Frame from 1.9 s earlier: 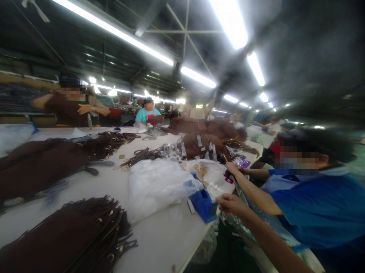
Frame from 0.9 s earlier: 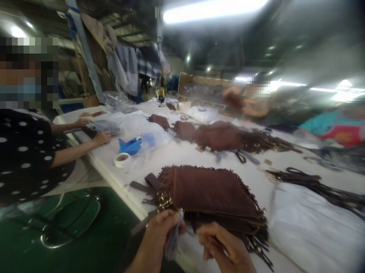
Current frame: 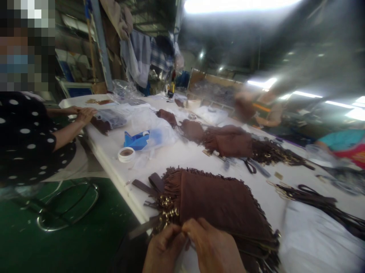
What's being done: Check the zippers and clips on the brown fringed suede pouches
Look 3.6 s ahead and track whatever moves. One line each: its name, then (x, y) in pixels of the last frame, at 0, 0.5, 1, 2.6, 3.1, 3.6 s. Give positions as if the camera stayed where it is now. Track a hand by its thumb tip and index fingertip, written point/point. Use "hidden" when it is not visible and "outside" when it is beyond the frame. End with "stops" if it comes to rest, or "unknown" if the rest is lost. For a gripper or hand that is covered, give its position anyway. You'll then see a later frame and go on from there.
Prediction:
small clear plastic zipper-pull sleeve: (186, 254) (188, 254) (189, 257) (190, 255) (192, 249) (195, 244)
right hand: (196, 239)/(187, 239) (198, 240)/(185, 228) (197, 232)/(188, 219) (197, 232)/(197, 233) unknown

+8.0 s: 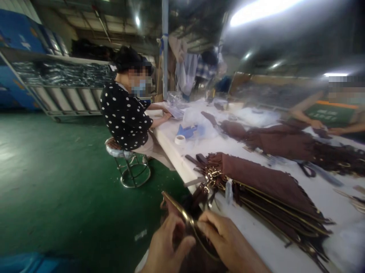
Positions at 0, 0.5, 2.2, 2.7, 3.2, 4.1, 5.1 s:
brown fringed suede pouch: (188, 235) (190, 229) (198, 236) (191, 233) (188, 232) (192, 250) (184, 202)
small clear plastic zipper-pull sleeve: hidden hidden (209, 249) hidden hidden hidden (201, 189)
left hand: (189, 235)/(184, 232) (194, 240)/(202, 220) unknown
right hand: (201, 222)/(204, 234) (206, 225)/(204, 229) (218, 248)/(222, 244) (213, 261)/(210, 251) (219, 271)/(212, 259) outside (187, 212)/(180, 210)

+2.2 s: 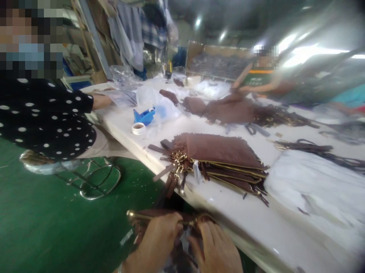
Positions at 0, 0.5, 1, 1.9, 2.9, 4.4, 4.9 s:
brown fringed suede pouch: (174, 231) (168, 228) (165, 228) (172, 242) (145, 213) (177, 252) (183, 257)
small clear plastic zipper-pull sleeve: (186, 239) hidden hidden hidden (165, 186) (143, 224) (145, 227)
right hand: (194, 232)/(197, 227) (193, 242)/(189, 234) (199, 247)/(192, 240) (197, 267)/(195, 267) (148, 228)/(139, 229) outside unknown

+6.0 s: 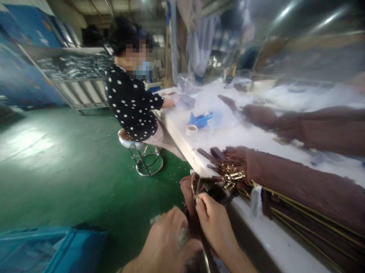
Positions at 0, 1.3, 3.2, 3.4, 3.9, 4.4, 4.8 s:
brown fringed suede pouch: (195, 220) (177, 221) (207, 271) (208, 269) outside outside outside
small clear plastic zipper-pull sleeve: hidden hidden (169, 228) (167, 229) (175, 230) (177, 232) (177, 236)
left hand: (198, 239)/(186, 230) (175, 210)/(178, 216) outside outside outside outside outside
right hand: (201, 201)/(197, 208) (194, 197)/(187, 198) outside outside outside outside outside

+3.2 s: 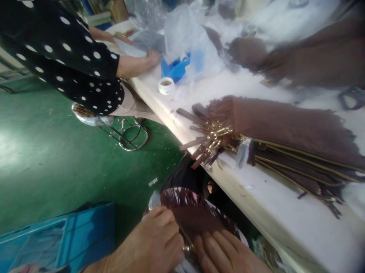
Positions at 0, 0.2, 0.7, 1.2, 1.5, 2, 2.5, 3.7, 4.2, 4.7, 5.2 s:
brown fringed suede pouch: (197, 226) (198, 222) (199, 223) (200, 223) (199, 230) (200, 234) (200, 236) (172, 169) (170, 177) (169, 182) (167, 192)
left hand: (186, 248)/(179, 250) (188, 255)/(183, 243) (197, 255)/(190, 256) (192, 247)/(187, 257) (193, 257)/(187, 264) (188, 264)/(184, 272) (192, 263)/(186, 272) (176, 198)/(170, 178) (151, 189)/(157, 191) unknown
right hand: (215, 255)/(196, 243) (213, 246)/(203, 239) outside (206, 266)/outside (207, 272)/outside outside outside (170, 166)/(173, 179) (180, 172)/(171, 171) (176, 168)/(169, 168) (184, 162)/(176, 165)

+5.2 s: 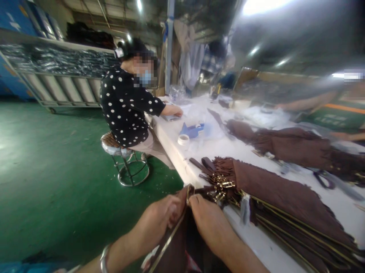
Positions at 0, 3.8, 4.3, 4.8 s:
brown fringed suede pouch: (178, 235) (278, 192) stops
left hand: (175, 203)/(184, 201) (217, 159)/(217, 162) (213, 123)/(206, 126) (257, 186)/(257, 178)

